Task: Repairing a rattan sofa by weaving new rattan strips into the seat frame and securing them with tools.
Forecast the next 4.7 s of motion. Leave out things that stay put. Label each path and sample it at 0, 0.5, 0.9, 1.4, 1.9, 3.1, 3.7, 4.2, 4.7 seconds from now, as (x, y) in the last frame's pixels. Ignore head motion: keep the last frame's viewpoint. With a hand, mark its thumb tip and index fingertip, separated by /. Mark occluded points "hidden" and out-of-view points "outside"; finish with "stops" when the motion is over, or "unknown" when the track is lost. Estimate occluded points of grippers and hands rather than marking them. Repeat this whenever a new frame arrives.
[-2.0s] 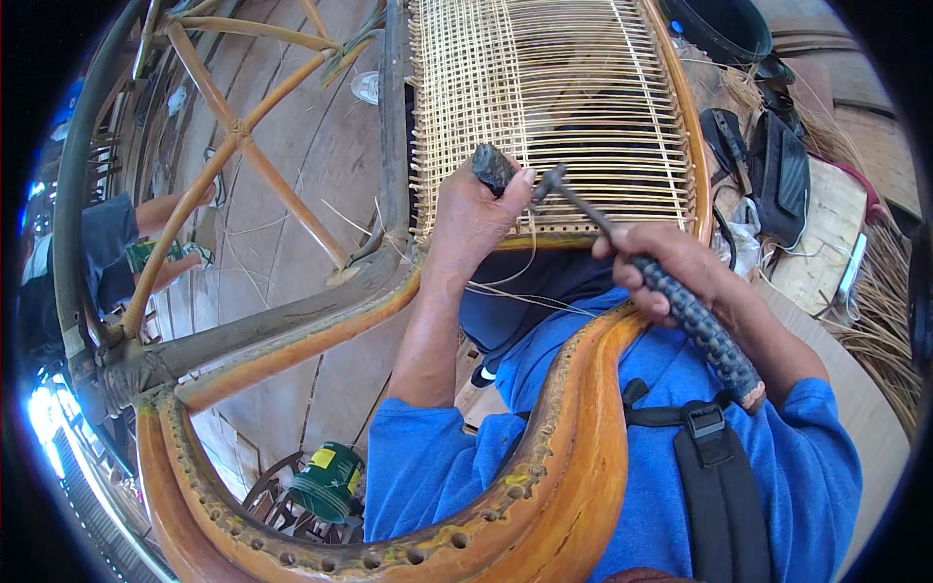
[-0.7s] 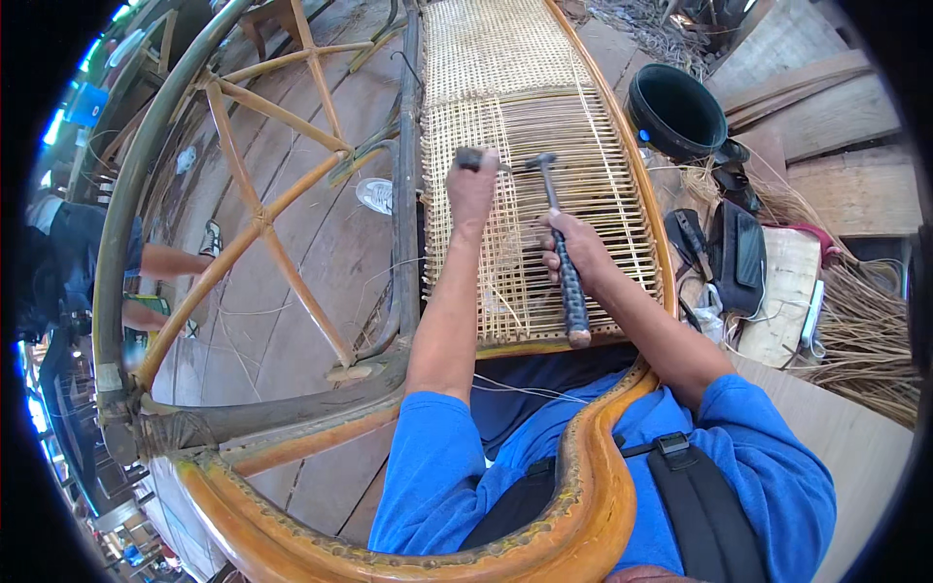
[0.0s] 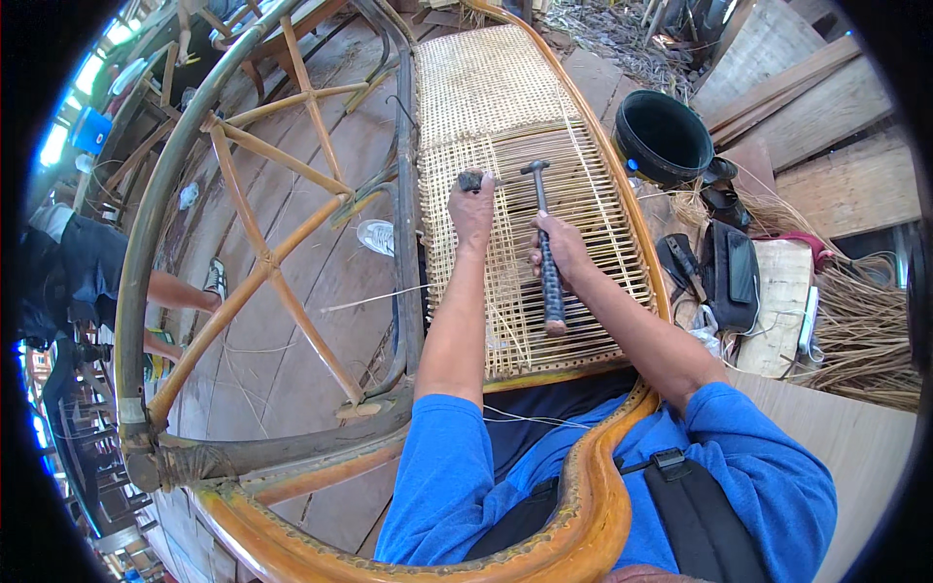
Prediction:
rattan sofa frame: (434, 172) (434, 172) (434, 172) (434, 172) (434, 172) (391, 225) (404, 201) stops
hammer with black wrapped handle: (545, 245) (548, 260) (546, 256) (548, 259) (706, 298) hidden hidden (655, 201) (655, 201)
knife with dark wrapped handle: (477, 181) (471, 192) (479, 191) (482, 198) (536, 346) (308, 501) (251, 482) (224, 471) (364, 397)
left hand: (488, 177)/(483, 176) (489, 184)/(483, 184) (495, 185)/(490, 187) (500, 190)/(492, 191) (489, 379)/(485, 314) (296, 545)/(291, 519) (245, 510)/(241, 497) (219, 482)/(228, 468) (331, 389)/(327, 386)
right hand: (540, 216)/(533, 227) (541, 230)/(535, 241) (541, 222)/(533, 235) (543, 226)/(534, 237) (697, 306)/(701, 301) (536, 156)/(534, 165) (580, 186)/(578, 191) (578, 208)/(583, 216) (525, 244)/(535, 256)

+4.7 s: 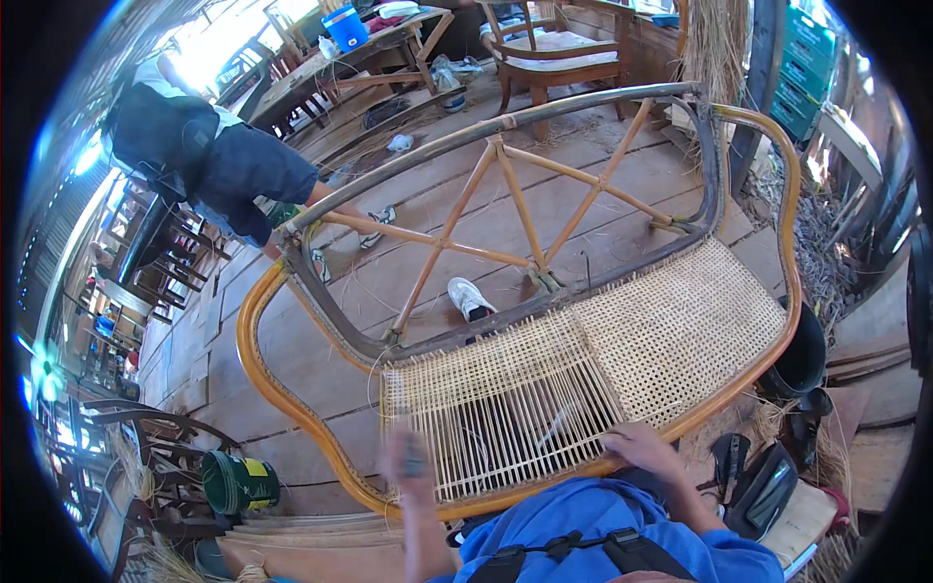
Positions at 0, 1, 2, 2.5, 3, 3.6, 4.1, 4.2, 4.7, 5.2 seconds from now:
rattan sofa frame: (554, 328) (545, 340) (536, 337) (542, 358) (532, 359) stops
knife with dark wrapped handle: (411, 458) (613, 411) (603, 329) (555, 393) (524, 371) (499, 412) (486, 425) (480, 392) (469, 390) (472, 388)
thin rattan strip: (370, 386) (370, 386) (370, 386) (367, 400) (349, 394) (353, 400) (353, 405) (367, 394) stops
left hand: (394, 436)/(393, 429) (512, 470)/(510, 456) (387, 432)/(376, 428) (373, 428)/(379, 437) (383, 422)/(378, 430) (384, 420)/(386, 432) (375, 424)/(374, 433) (360, 422)/(351, 422) (430, 429)/(422, 417) (469, 423)/(451, 411)
right hand: (606, 440)/(607, 451) (620, 399)/(612, 409) (614, 349)/(614, 333) (569, 396)/(577, 393) (533, 375)/(547, 384) (505, 393)/(510, 400) (494, 405)/(500, 410) (487, 392)/(494, 396) (473, 386)/(483, 385) (476, 380)/(483, 381)

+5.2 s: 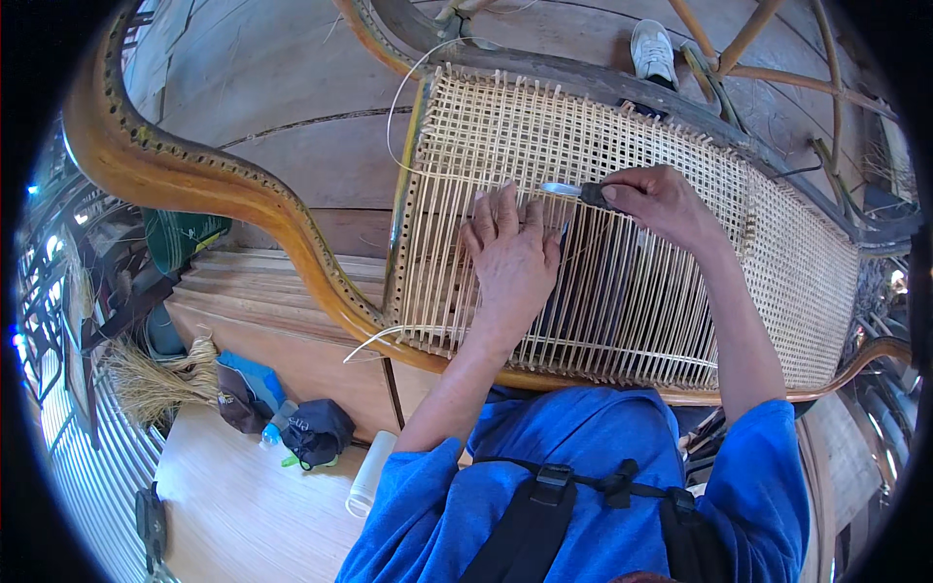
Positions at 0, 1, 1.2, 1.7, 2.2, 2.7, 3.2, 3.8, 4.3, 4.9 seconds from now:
knife with dark wrapped handle: (589, 192) (534, 225) (503, 231) (574, 193) (653, 277) (646, 254) (687, 242) (677, 257) (666, 224) (638, 229)
thin rattan strip: (391, 138) (384, 118) (371, 115) (418, 108) (339, 159) (363, 115) stops
left hand: (551, 238)/(532, 204) (408, 168)/(410, 162) (397, 169)/(396, 160) (392, 171)/(392, 174) (352, 184)/(389, 183) (366, 205)/(362, 198) unknown
right hand: (610, 191)/(608, 191) (556, 214)/(566, 224) (530, 205)/(538, 219) (606, 196)/(599, 201) (670, 256)/(684, 268) (664, 229)/(669, 245) (709, 237)/(713, 247) (691, 244)/(698, 242) (683, 216)/(689, 225) (665, 202)/(668, 212)

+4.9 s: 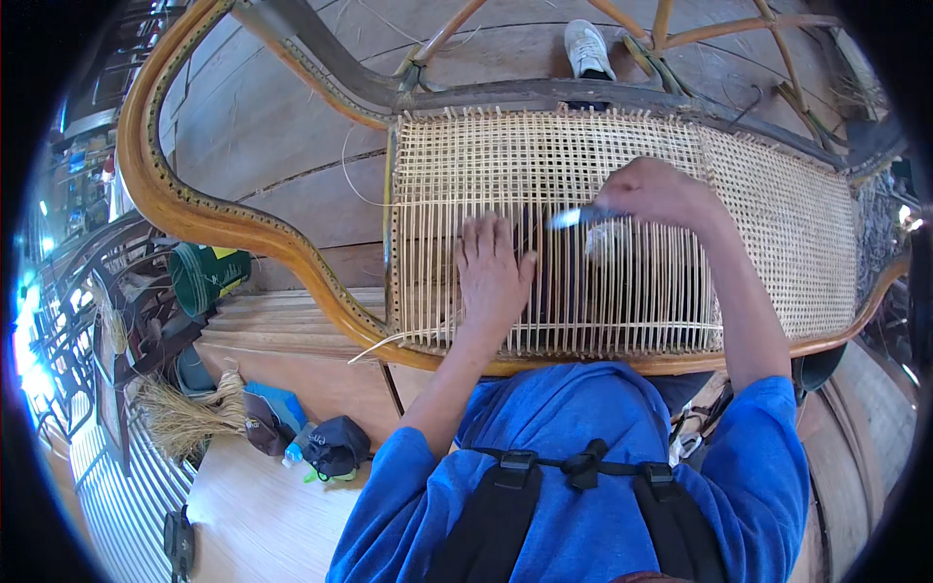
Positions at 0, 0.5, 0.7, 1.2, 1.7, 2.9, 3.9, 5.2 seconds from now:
knife with dark wrapped handle: (586, 214) (579, 196) (566, 197) (702, 201) (662, 183) (644, 227) (691, 226) (693, 206)
left hand: (529, 254)/(500, 221) (495, 229)/(492, 206) (480, 228)/(480, 210) (501, 200)/(504, 197) (570, 231)/(564, 223) (606, 218)/(572, 178) (661, 312)/(660, 261) (562, 312)/(555, 273)
right hand: (602, 184)/(612, 193) (597, 188)/(610, 198) (572, 194)/(590, 207) (726, 208)/(705, 210) (673, 187)/(686, 197) (650, 239)/(652, 251) (695, 224)/(705, 249) (711, 264)/(731, 270)

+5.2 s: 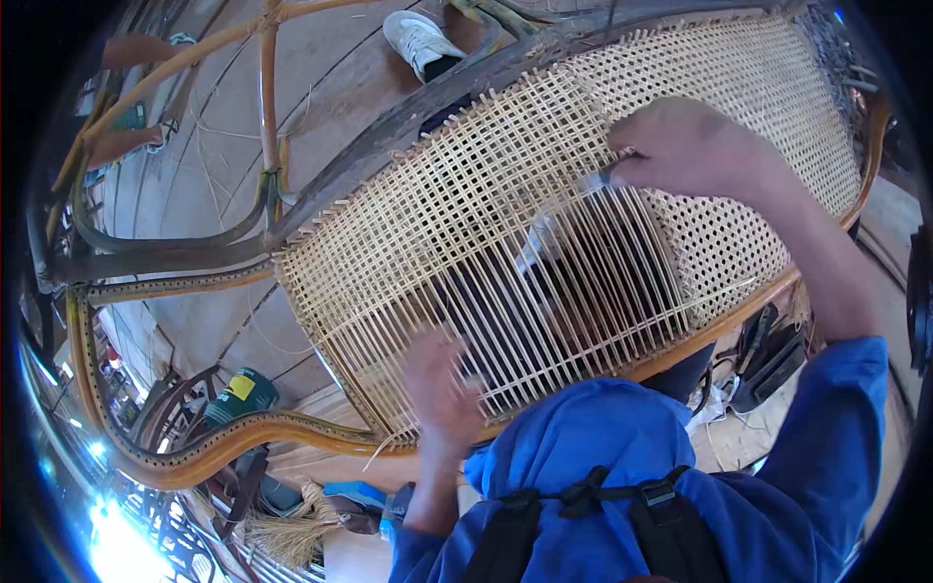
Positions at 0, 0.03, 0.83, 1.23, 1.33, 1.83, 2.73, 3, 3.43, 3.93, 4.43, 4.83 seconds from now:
knife with dark wrapped handle: (601, 178) (599, 163) (480, 253) (736, 270) (800, 325) (725, 345) hidden hidden hidden hidden hidden hidden
black loop-handled shears: hidden hidden hidden (724, 410) (724, 410) (724, 410) (709, 413) (677, 520) (412, 491) (374, 411) (426, 452) (710, 427)
thin rattan strip: (270, 338) (270, 338) (270, 345) (277, 350) (278, 352) (288, 359) (266, 341) (263, 341) (267, 351) (263, 350) (264, 365) (300, 499)
left hand: (500, 378)/(476, 341) (441, 382)/(418, 353) (333, 344)/(341, 352) (347, 341)/(323, 340) (356, 336)/(322, 323) (424, 298)/(401, 267) (318, 318)/(321, 317) (316, 319)/(322, 318) (320, 321)/(329, 318) (319, 328)/(326, 324) (310, 335)/(318, 329) (342, 426)/(362, 409)
right hand: (653, 246)/(683, 236) (648, 240)/(678, 228) (520, 247)/(541, 228) (737, 300)/(731, 256) (777, 340)/(779, 306) (714, 348)/(726, 341) (722, 368)/(726, 354) (738, 428)/(733, 402) (403, 372)/(429, 381) (335, 360)/(364, 369) (410, 383)/(447, 380) (713, 382)/(719, 365)

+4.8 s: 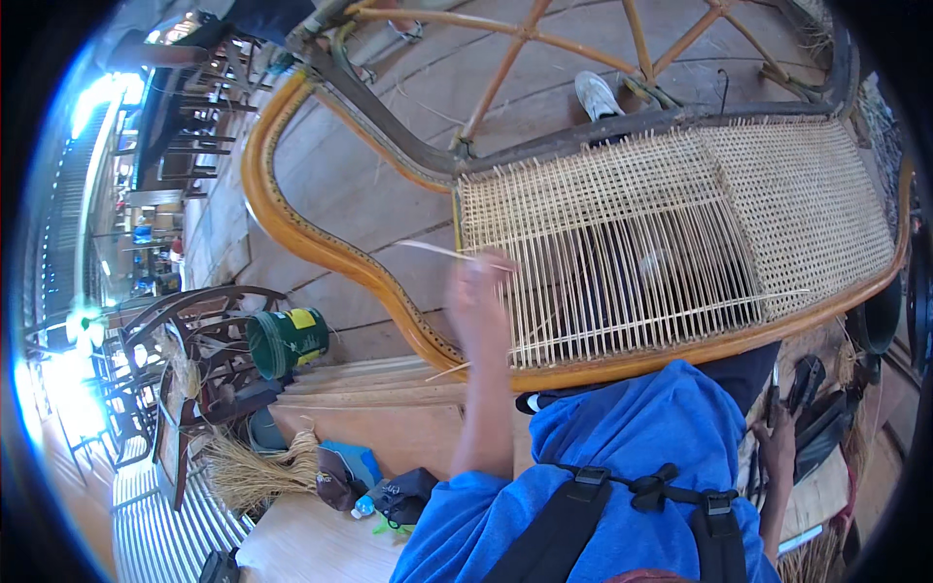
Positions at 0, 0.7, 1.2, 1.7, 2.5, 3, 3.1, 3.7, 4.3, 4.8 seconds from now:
black loop-handled shears: (770, 423) hidden hidden hidden (740, 465) hidden hidden hidden hidden hidden
thin rattan strip: (449, 252) (642, 306) (670, 269) (677, 249) hidden hidden hidden hidden hidden hidden
left hand: (492, 261)/(509, 265) (489, 358)/(490, 354) (477, 299)/(477, 302) (444, 286)/(437, 288) (716, 344)/(710, 334) (441, 262)/(442, 260) (449, 262)/(448, 259) (455, 260)/(459, 257) (443, 264)/(441, 260) (442, 263)/(439, 259)
right hand: (769, 408)/(774, 398) (735, 218)/(725, 216) (750, 229)/(745, 222) (740, 222)/(737, 218) (760, 432)/(754, 440) (725, 302)/(722, 287) (598, 265)/(594, 252) (471, 261)/(463, 249) (478, 261)/(469, 251) (478, 255)/(466, 248)

